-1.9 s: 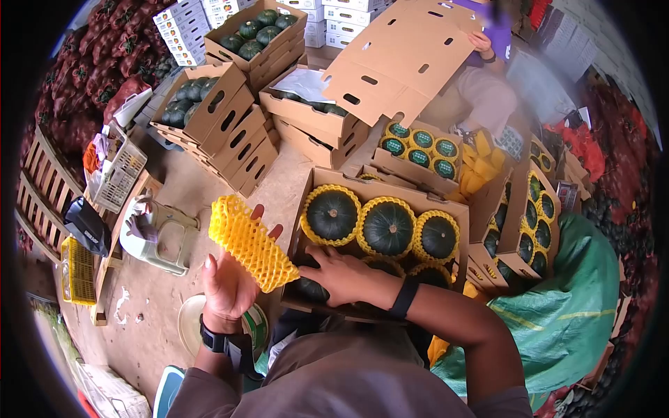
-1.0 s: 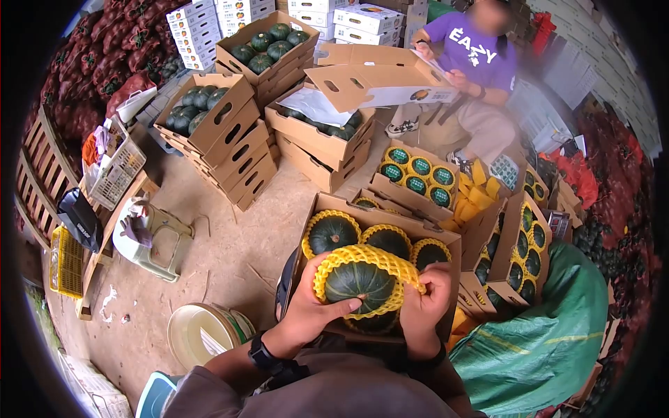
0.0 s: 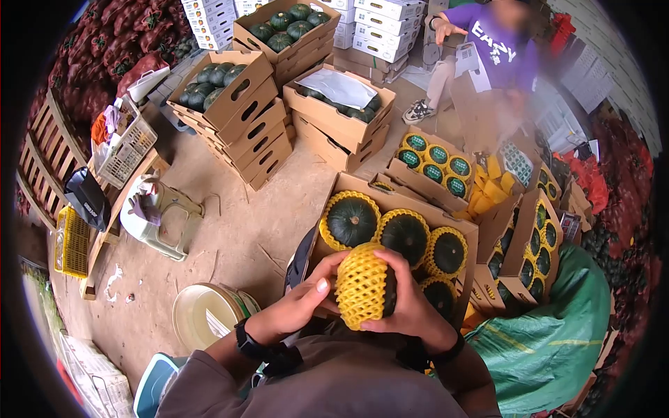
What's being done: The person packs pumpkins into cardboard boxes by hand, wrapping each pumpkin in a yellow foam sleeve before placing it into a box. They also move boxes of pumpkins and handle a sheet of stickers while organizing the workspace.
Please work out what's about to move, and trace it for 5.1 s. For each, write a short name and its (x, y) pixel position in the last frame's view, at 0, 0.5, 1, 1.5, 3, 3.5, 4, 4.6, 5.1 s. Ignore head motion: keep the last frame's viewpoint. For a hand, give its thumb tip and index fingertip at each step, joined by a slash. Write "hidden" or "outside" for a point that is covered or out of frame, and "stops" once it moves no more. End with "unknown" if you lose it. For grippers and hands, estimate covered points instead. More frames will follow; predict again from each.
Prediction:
cardboard box of pumpkins: (395, 254) (389, 254) (392, 258) (418, 189) hidden hidden (419, 191) stops
dark green pumpkin: (369, 287) (327, 276) (329, 275) (378, 169) hidden hidden (372, 177) hidden hidden
yellow foam net sleeve: (362, 286) (325, 271) (329, 273) (378, 170) hidden hidden (371, 176) hidden hidden
cardboard box of pumpkins: (219, 91) (219, 91) (219, 91) (219, 91) (219, 91) (335, 170) (424, 247) (380, 252) (403, 252)
dark green pumpkin: hidden hidden hidden hidden hidden (370, 211) (440, 303) (430, 285) (449, 292)
dark green pumpkin: hidden hidden hidden hidden hidden (395, 176) (470, 266) (428, 239) (440, 242)
dark green pumpkin: hidden hidden hidden hidden hidden (352, 155) (440, 234) (381, 228) (402, 229)
left hand: (332, 281)/(348, 258) (299, 298)/(291, 299) (303, 289)/(310, 246) (316, 145)/(323, 145) (204, 148)/(235, 134) (244, 174)/(284, 182) (353, 224)/(370, 199) (287, 284)/(303, 246) (370, 302)/(386, 261)
right hand: (361, 326)/(375, 253) (315, 297)/(317, 257) (459, 316)/(450, 295) (477, 226)/(473, 218) (236, 63)/(229, 78) (417, 204)/(421, 205) (474, 313)/(479, 317) (446, 318)/(459, 321) (431, 319)/(440, 319)

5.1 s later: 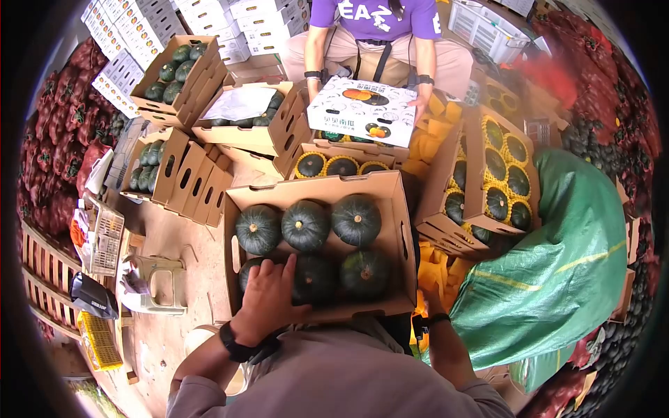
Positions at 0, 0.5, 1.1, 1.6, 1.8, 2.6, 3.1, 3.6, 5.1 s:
dark green pumpkin: (365, 273) (365, 273) (365, 273) (365, 273) (365, 273) (365, 273) (360, 291) (349, 288) (366, 271)
yellow foam net sleeve: hidden (451, 291) (233, 277) (350, 239) (340, 261) (354, 290) (354, 290) (330, 308) (335, 268)
yellow foam net sleeve: hidden (445, 297) (280, 269) (270, 262) (270, 262) (270, 262) (270, 262) (270, 262) (267, 280)
left hand: (299, 303)/(297, 260) (326, 305)/(329, 254) (227, 285)/(220, 276) (368, 297)/(356, 214) (322, 255)/(331, 259) (339, 262)/(348, 238) (351, 265)/(371, 252) (322, 247)/(341, 225) (260, 275)/(269, 253)
right hand: (418, 285)/(432, 280) (464, 295)/(471, 260) (285, 249)/(272, 226) (347, 230)/(375, 218) (392, 224)/(374, 209) (384, 306)/(401, 257) (395, 277)/(394, 255) (391, 255)/(380, 256) (342, 288)/(350, 252)

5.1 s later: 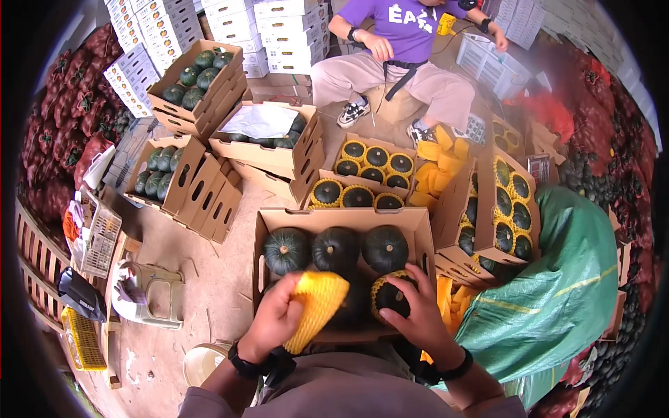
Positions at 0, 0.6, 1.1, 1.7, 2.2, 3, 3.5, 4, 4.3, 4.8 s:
yellow foam net sleeve: (389, 295) hidden hidden (420, 290) stops
dark green pumpkin: (385, 249) (385, 249) (385, 249) (385, 249) (378, 244) (364, 281) (342, 273) (350, 288) (333, 289) (394, 237)
yellow foam net sleeve: (315, 306) (386, 303) (388, 305) (370, 343) (322, 274) (366, 258) (342, 270) (349, 287) (324, 287) (387, 234)
left hand: (301, 301)/(313, 279) (379, 306)/(368, 271) (357, 292)/(373, 280) (327, 322)/(363, 337) (302, 272)/(323, 246) (360, 306)/(334, 245) (344, 283)/(308, 239) (351, 298)/(332, 243) (300, 275)/(342, 265) (324, 260)/(315, 235)
right hand: (383, 313)/(390, 280) (380, 303)/(385, 284) (431, 293)/(404, 282) (390, 310)/(371, 299) (373, 268)/(376, 225) (399, 266)/(407, 259) (374, 280)/(387, 249) (374, 287)/(381, 249) (352, 311)/(376, 255) (391, 264)/(389, 225)

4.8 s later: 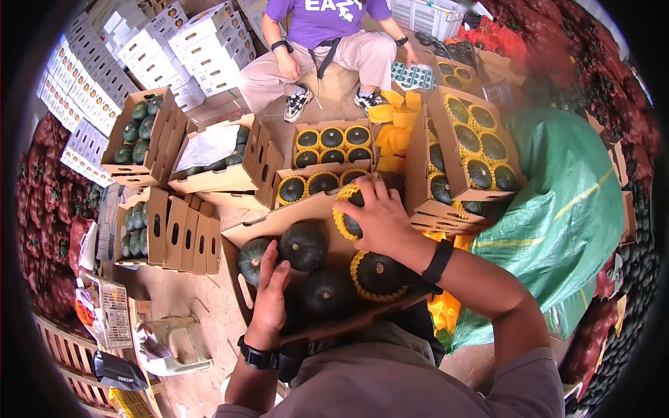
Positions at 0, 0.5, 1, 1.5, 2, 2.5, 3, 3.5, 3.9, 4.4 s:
yellow foam net sleeve: hidden hidden hidden hidden (376, 307) (324, 331) (332, 328) (329, 301) (312, 335) (302, 247)
yellow foam net sleeve: hidden hidden hidden hidden (361, 268) (353, 252) stops
left hand: (284, 262)/(273, 240) (312, 285)/(299, 256) (330, 293)/(311, 266) (331, 294)/(315, 264) (357, 300)/(364, 266) (322, 322)/(320, 310) (329, 320)/(310, 308) (303, 297)/(312, 289) (303, 316)/(311, 314) (288, 234)/(285, 223)
right hand: (359, 242)/(340, 205) (392, 228)/(377, 201) (440, 251)/(439, 251) (425, 253)/(430, 248) (392, 304)/(377, 272) (372, 280)/(366, 260) (330, 325)/(321, 309) (368, 262)/(338, 256) (329, 305)/(327, 306) (317, 250)/(318, 224)

